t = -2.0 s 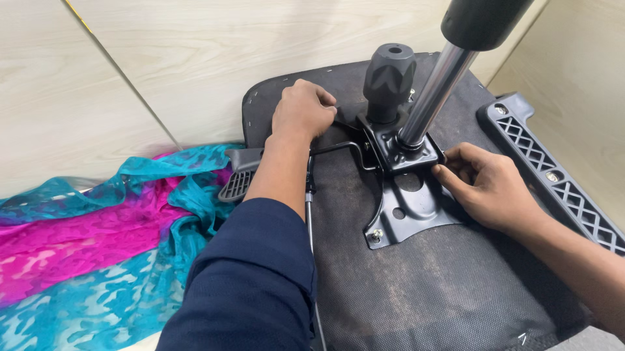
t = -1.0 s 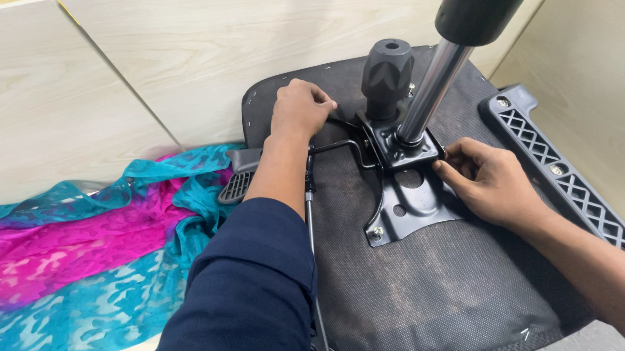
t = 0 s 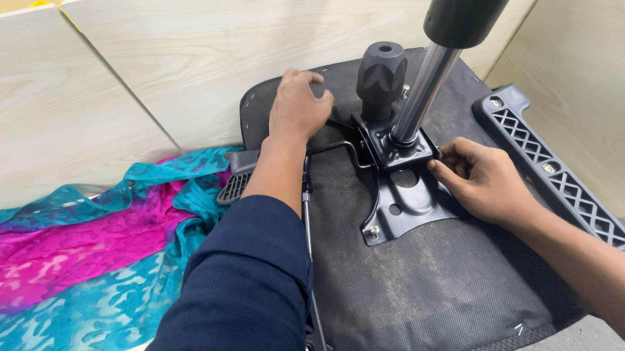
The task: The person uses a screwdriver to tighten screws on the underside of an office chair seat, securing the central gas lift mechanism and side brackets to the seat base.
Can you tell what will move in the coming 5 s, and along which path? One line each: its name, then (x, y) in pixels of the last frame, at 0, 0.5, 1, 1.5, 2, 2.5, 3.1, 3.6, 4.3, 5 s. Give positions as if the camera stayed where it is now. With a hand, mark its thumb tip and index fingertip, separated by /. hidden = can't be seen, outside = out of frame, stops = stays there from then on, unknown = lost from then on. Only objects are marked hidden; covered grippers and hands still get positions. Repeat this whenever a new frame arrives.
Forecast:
black-handled screwdriver: (307, 193) (307, 193) (307, 193) (319, 173) (342, 203) (458, 219) (544, 183) (585, 127) (561, 143) (549, 133)
left hand: (327, 91)/(321, 77) (303, 110)/(309, 100) (317, 186)/(299, 171) (337, 204)/(314, 208) (370, 230)/(347, 233) (488, 266)/(456, 233) (509, 244)/(490, 214) (493, 210)/(476, 185) (487, 198)/(473, 192) (486, 198)/(471, 189)
right hand: (432, 166)/(438, 167) (433, 163)/(437, 159) (435, 164)/(440, 158) (445, 156)/(450, 153) (452, 173)/(466, 192) (529, 197)/(499, 195) (597, 178)/outside outside (602, 152)/outside (589, 130)/outside

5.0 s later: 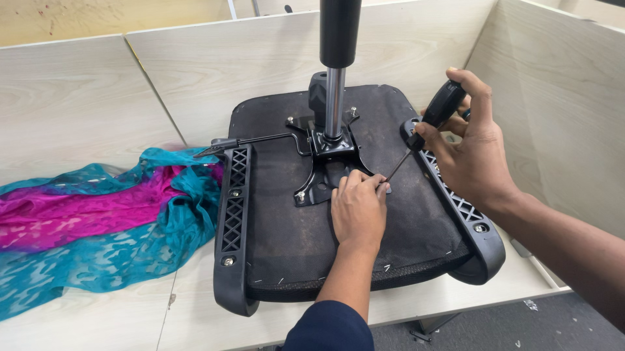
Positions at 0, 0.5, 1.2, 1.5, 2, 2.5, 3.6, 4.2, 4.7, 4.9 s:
black-handled screwdriver: (420, 138) (410, 139) (402, 136) (403, 134) (405, 137) (413, 132) (409, 132) stops
left hand: (388, 185)/(382, 180) (386, 188)/(383, 179) (384, 212)/(379, 190) (387, 215)/(381, 193) (383, 205)/(372, 183) (385, 205)/(378, 181) stops
right hand: (421, 130)/(450, 73) (419, 115)/(432, 79) (404, 102)/(403, 86) (400, 104)/(413, 91) (411, 104)/(403, 79) (419, 103)/(418, 87) (411, 103)/(412, 89) (413, 98)/(400, 79) (407, 101)/(407, 84) (409, 104)/(408, 85)

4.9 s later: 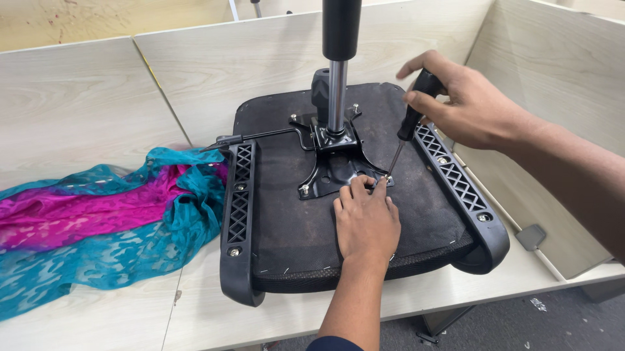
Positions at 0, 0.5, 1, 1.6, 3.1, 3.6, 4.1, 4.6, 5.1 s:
black-handled screwdriver: (407, 127) (413, 125) (421, 129) stops
right hand: (409, 96)/(407, 78) (420, 94)/(414, 82) (426, 96)/(435, 100) (431, 102)/(427, 98) (432, 110)/(439, 98) (429, 114)/(435, 103) (425, 109)/(440, 104) (426, 113)/(428, 87) (432, 115)/(439, 102)

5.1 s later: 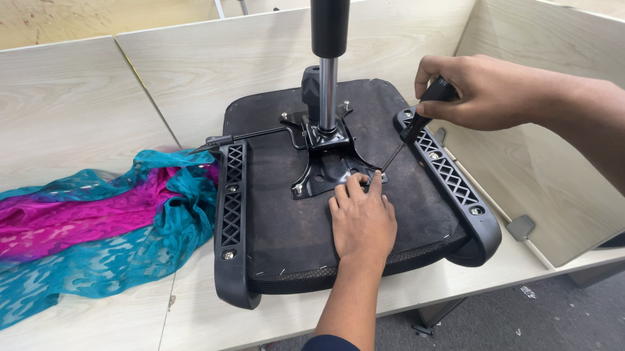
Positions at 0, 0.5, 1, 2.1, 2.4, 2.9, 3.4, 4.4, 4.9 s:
left hand: (385, 200)/(374, 176) (387, 200)/(376, 176) (386, 200)/(375, 176) (385, 200)/(375, 177) (387, 200)/(375, 177) (386, 201)/(375, 178) (386, 201)/(375, 177) (385, 201)/(358, 174) (383, 200)/(357, 174)
right hand: (425, 112)/(431, 99) (429, 109)/(444, 103) (403, 107)/(428, 94) (413, 98)/(428, 95) (410, 100)/(427, 97) (420, 105)/(433, 94) (416, 108)/(424, 97) (401, 106)/(411, 103) (410, 110)/(435, 99)

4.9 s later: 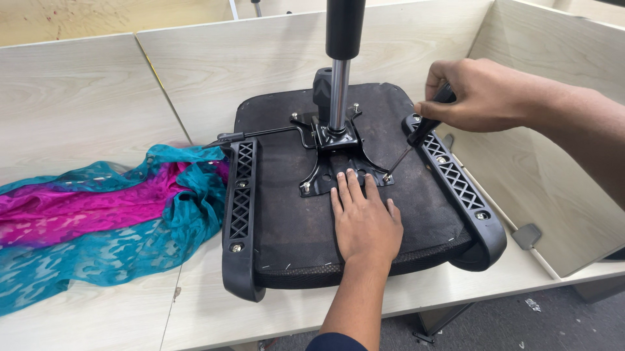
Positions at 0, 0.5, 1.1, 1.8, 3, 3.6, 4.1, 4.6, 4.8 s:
black-handled screwdriver: (420, 132) (416, 130) (413, 127) (413, 130) (414, 131) (405, 130) (411, 129) (420, 131) (421, 131)
right hand: (418, 113)/(442, 103) (419, 113)/(419, 89) (423, 108)/(434, 101) (414, 113)/(426, 102) (409, 110)/(427, 90) (403, 100)/(412, 92) (415, 96)/(419, 90) (429, 102)/(445, 98) (428, 110)/(437, 98)

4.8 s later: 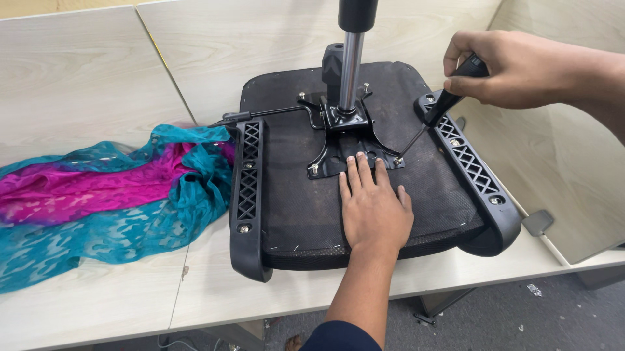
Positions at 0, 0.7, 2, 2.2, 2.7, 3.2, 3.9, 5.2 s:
black-handled screwdriver: (436, 110) (429, 107) (427, 107) (428, 106) (434, 110) (434, 112) (430, 116) (417, 112)
left hand: (400, 188)/(374, 160) (397, 189)/(356, 162) (345, 176)/(328, 153) (351, 178)/(326, 152) stops
right hand: (446, 87)/(456, 74) (433, 83)/(443, 59) (434, 74)/(454, 73) (432, 72)/(442, 65) (448, 77)/(467, 78) (439, 88)/(446, 70) (438, 94)/(452, 78) (429, 88)/(419, 60)

